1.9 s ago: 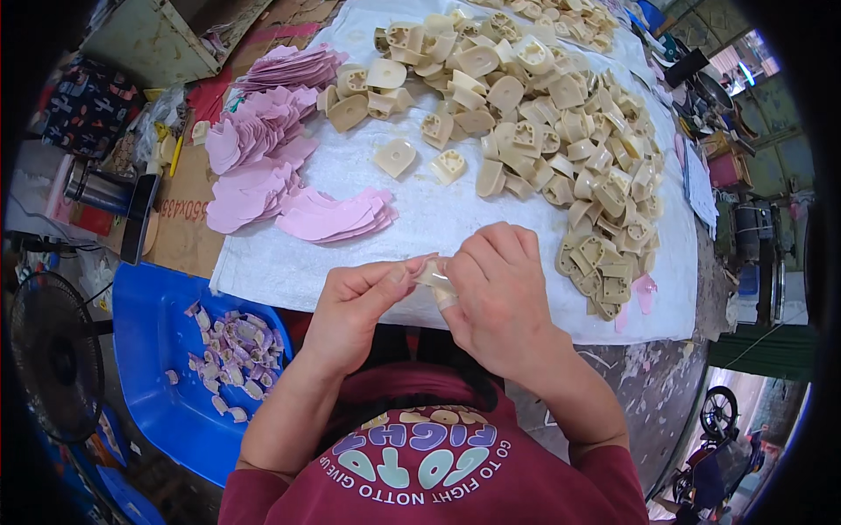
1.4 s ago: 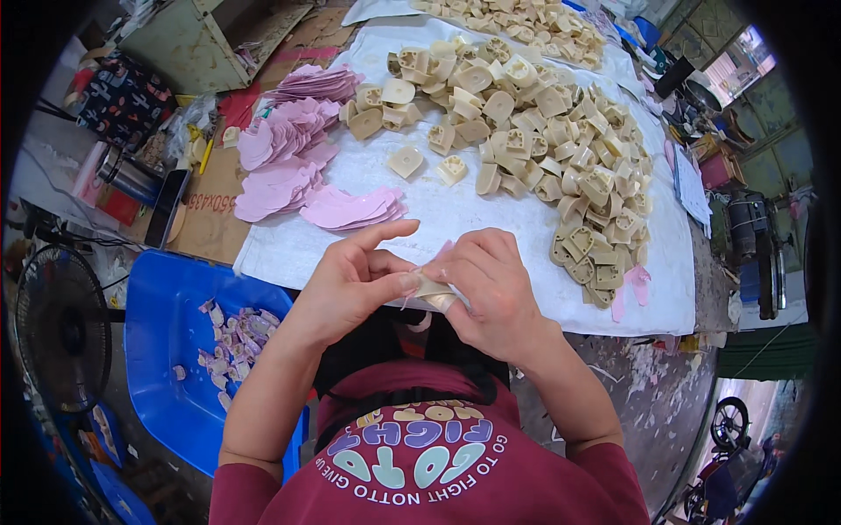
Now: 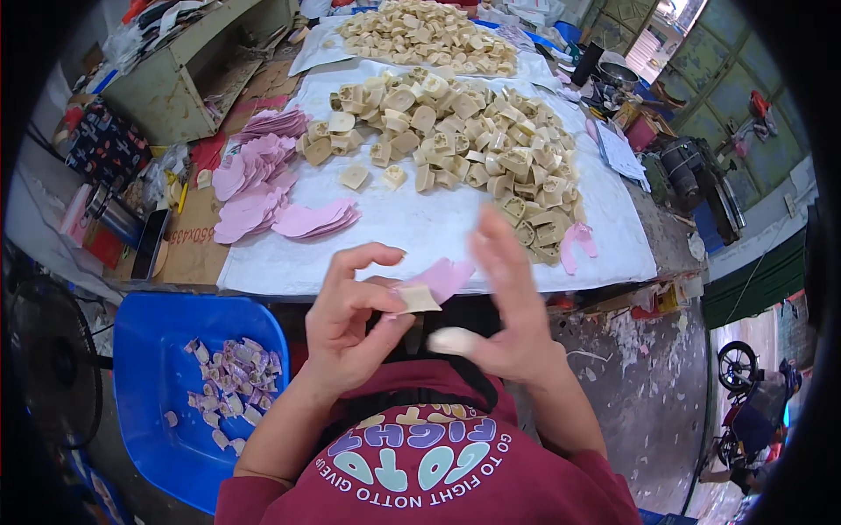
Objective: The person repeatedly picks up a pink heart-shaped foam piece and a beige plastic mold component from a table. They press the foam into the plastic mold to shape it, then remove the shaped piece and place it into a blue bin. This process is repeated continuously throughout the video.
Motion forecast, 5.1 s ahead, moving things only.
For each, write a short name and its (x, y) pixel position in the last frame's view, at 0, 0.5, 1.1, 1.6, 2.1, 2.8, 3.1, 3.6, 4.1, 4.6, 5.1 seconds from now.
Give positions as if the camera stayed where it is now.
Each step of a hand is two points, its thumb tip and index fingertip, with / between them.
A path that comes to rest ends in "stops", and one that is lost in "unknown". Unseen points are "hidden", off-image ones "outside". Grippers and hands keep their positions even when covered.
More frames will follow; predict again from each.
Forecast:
beige plastic heel block: (418, 299) (439, 283) (418, 238) (407, 247) (414, 241) (391, 216) (366, 218) (342, 221) (364, 213) (368, 223) (421, 252)
pink glitter cover piece: (443, 278) (462, 254) (428, 236) (415, 239) (403, 241) (381, 211) (366, 214) (365, 212) (364, 210) (363, 223) (409, 258)
left hand: (405, 317)/(403, 304) (424, 303)/(425, 289) (408, 256)/(409, 242) (411, 250)/(409, 239) (418, 248)/(413, 238) (365, 215)/(393, 215) (349, 201)/(374, 197) (333, 197)/(345, 183) (371, 212)/(360, 181) (384, 235)/(335, 182) (404, 263)/(423, 205)
right hand: (438, 329)/(471, 235) (487, 261)/(461, 248) (423, 259)/(426, 228) (417, 248)/(419, 236) (429, 247)/(432, 235) (415, 224)/(416, 208) (380, 220)/(368, 200) (347, 224)/(339, 211) (364, 233)/(365, 207) (385, 205)/(361, 206) (426, 232)/(414, 228)

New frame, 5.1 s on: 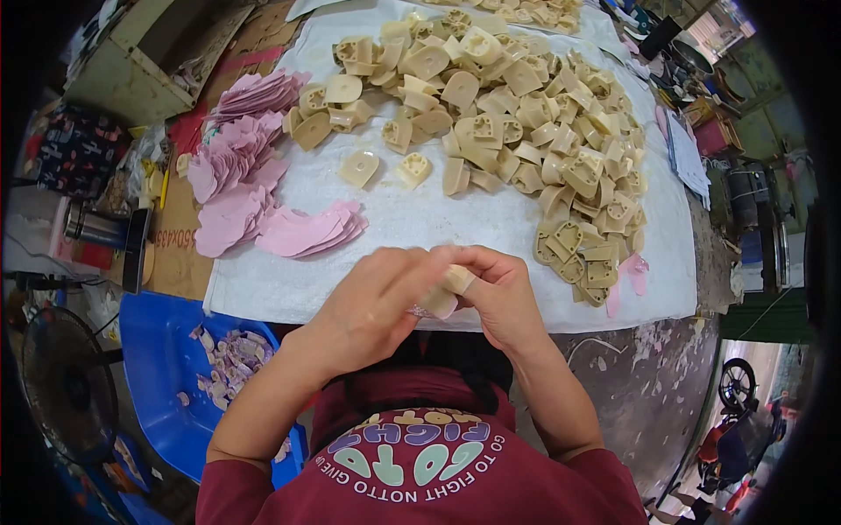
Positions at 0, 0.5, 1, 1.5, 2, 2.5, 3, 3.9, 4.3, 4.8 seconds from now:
beige plastic heel block: (438, 303) (432, 289) (417, 266) (411, 259) (392, 256) (358, 284) hidden hidden hidden hidden
pink glitter cover piece: (422, 310) (432, 270) (410, 248) (409, 239) (402, 244) (359, 275) hidden hidden hidden hidden
beige plastic heel block: (359, 168) (359, 168) (359, 168) (359, 168) (359, 168) (359, 168) (359, 168) (359, 168) (401, 183) (405, 292)
pink glitter cover piece: (309, 230) (309, 230) (309, 230) (309, 230) (309, 230) (309, 230) (286, 231) (345, 242) (312, 236) (369, 258)
left hand: (415, 311)/(446, 251) (424, 310)/(416, 269) (427, 280)/(399, 254) (422, 271)/(390, 251) (398, 272)/(381, 230) (335, 247)/(373, 259) (231, 325)/(211, 302) (320, 231)/(347, 216) (279, 233)/(307, 212) (358, 259)/(394, 235)
right hand: (448, 272)/(433, 258) (456, 264)/(436, 262) (440, 238)/(414, 233) (429, 255)/(417, 232) (402, 274)/(401, 232) (356, 315)/(355, 254) (311, 252)/(304, 235) (378, 224)/(360, 200) (425, 184)/(409, 166) (420, 299)/(416, 271)

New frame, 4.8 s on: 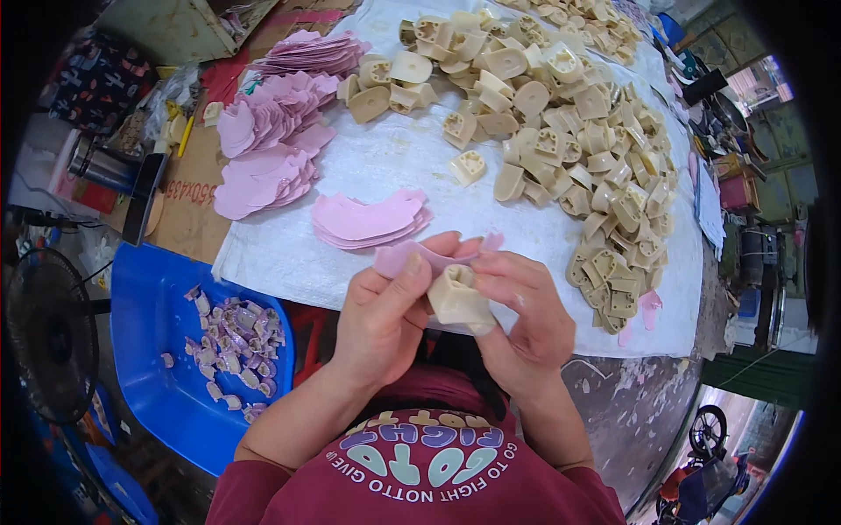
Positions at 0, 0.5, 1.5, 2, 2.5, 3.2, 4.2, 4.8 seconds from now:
beige plastic heel block: (457, 297) (457, 288) (456, 280) (449, 291) (447, 291) (460, 290) (414, 306) (456, 304)
pink glitter cover piece: (427, 256) (422, 261) (444, 262) (427, 295) (429, 297) (442, 316) (450, 299) (470, 291)
left hand: (418, 257)/(452, 235) (430, 265)/(454, 244) (419, 270)/(438, 251) (432, 284)/(438, 239) (419, 267)/(434, 239) (442, 285)/(456, 277) (401, 324)/(399, 306) (439, 322)/(448, 312)
right hand: (469, 306)/(479, 279) (475, 300)/(487, 276) (474, 299)/(482, 275) (468, 308)/(475, 289) (452, 304)/(457, 286) (457, 307)/(463, 291) (455, 335)/(498, 253) (488, 313)/(475, 290)

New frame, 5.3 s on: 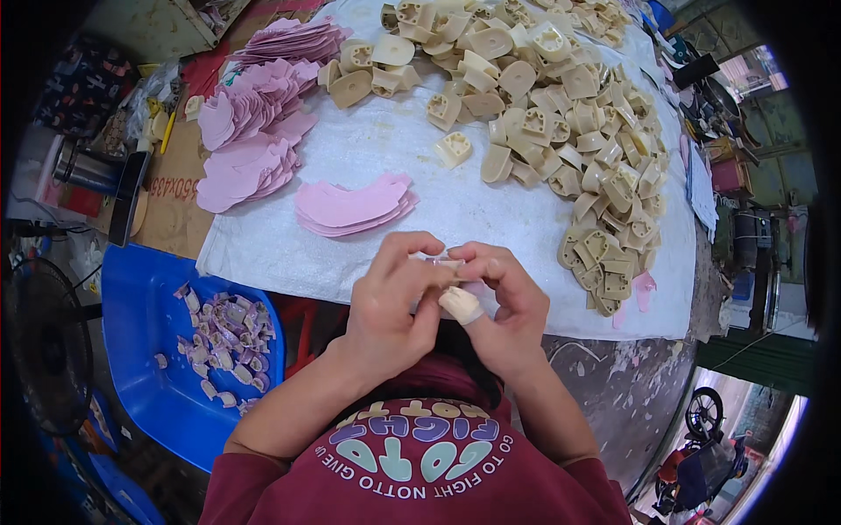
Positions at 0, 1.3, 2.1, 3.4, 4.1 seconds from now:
beige plastic heel block: (445, 272) (436, 263) (424, 261) (434, 277) (451, 317)
pink glitter cover piece: (445, 264) hidden (417, 268) (431, 273) (433, 316)
left hand: (437, 286)/(448, 277) (427, 265)/(429, 239) (417, 232)/(415, 183) (444, 315)/(398, 186) (428, 328)/(476, 280)
right hand: (450, 296)/(462, 275) (453, 266)/(450, 255) (436, 243)/(419, 210) (444, 284)/(419, 243) (469, 290)/(451, 273)

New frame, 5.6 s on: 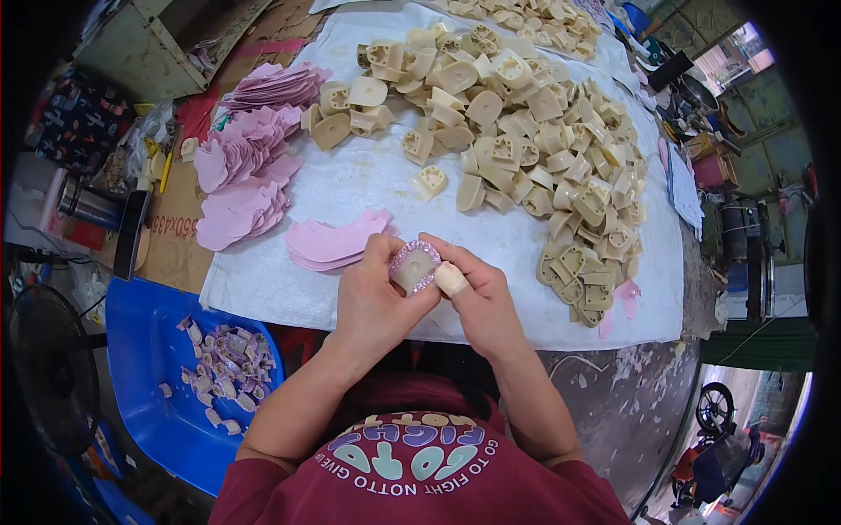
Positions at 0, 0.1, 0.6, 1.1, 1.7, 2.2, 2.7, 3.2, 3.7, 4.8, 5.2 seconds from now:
beige plastic heel block: (415, 269) (417, 269) (415, 262) (414, 300) (419, 280) (413, 289) (411, 288) (419, 274) (419, 282) (406, 301) (377, 307)
pink glitter cover piece: (415, 248) (418, 248) (416, 249) (413, 271) (418, 262) (413, 278) (409, 277) (414, 264) (419, 278) (408, 297) (375, 301)
left hand: (435, 281)/(405, 253) (434, 283)/(405, 253) (412, 269)/(405, 225) (404, 267)/(418, 260) (408, 279)/(410, 268) (403, 297)/(406, 269) (401, 289)/(404, 265) (421, 299)/(414, 268) (414, 305)/(410, 283) (395, 291)/(405, 287) (351, 309)/(369, 296)
right hand: (440, 263)/(422, 238) (436, 265)/(422, 239) (444, 266)/(439, 245) (429, 274)/(414, 306) (432, 294)/(428, 275) (436, 296)/(424, 278) (434, 290)/(419, 284) (449, 282)/(428, 266) (444, 287)/(433, 259) (423, 317)/(424, 285) (388, 324)/(381, 292)

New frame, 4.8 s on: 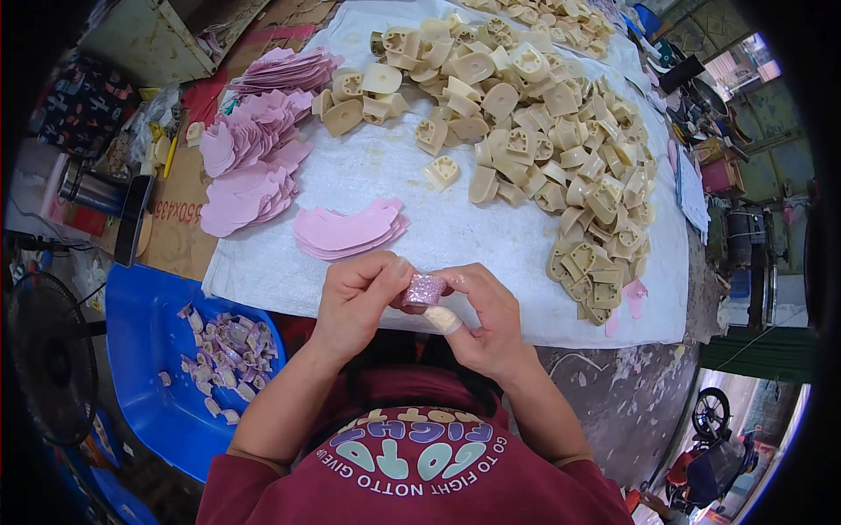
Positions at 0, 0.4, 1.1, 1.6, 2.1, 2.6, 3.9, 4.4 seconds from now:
beige plastic heel block: (419, 294) (389, 299) hidden hidden hidden hidden hidden hidden
pink glitter cover piece: (420, 290) (387, 293) hidden hidden hidden hidden hidden hidden
pink glitter cover piece: (348, 228) (348, 228) (327, 225) (412, 230) (387, 251) (383, 241) (410, 272) (419, 284)
beige plastic heel block: (482, 185) (482, 185) (482, 185) (482, 185) (476, 184) (468, 261) (430, 287) (434, 296)
left hand: (408, 283)/(418, 280) (362, 301)/(381, 288) (325, 295)/(314, 273) (376, 287)/(372, 254) (366, 240)/(384, 227) (359, 234)/(377, 222) (401, 276)/(417, 270) (416, 288)/(421, 257)
right hand: (435, 311)/(437, 279) (400, 317)/(394, 283) (358, 231)/(359, 224) (451, 247)/(449, 239) (475, 198)/(487, 179) (479, 270)/(480, 245) (453, 309)/(453, 281) (458, 309)/(456, 292)

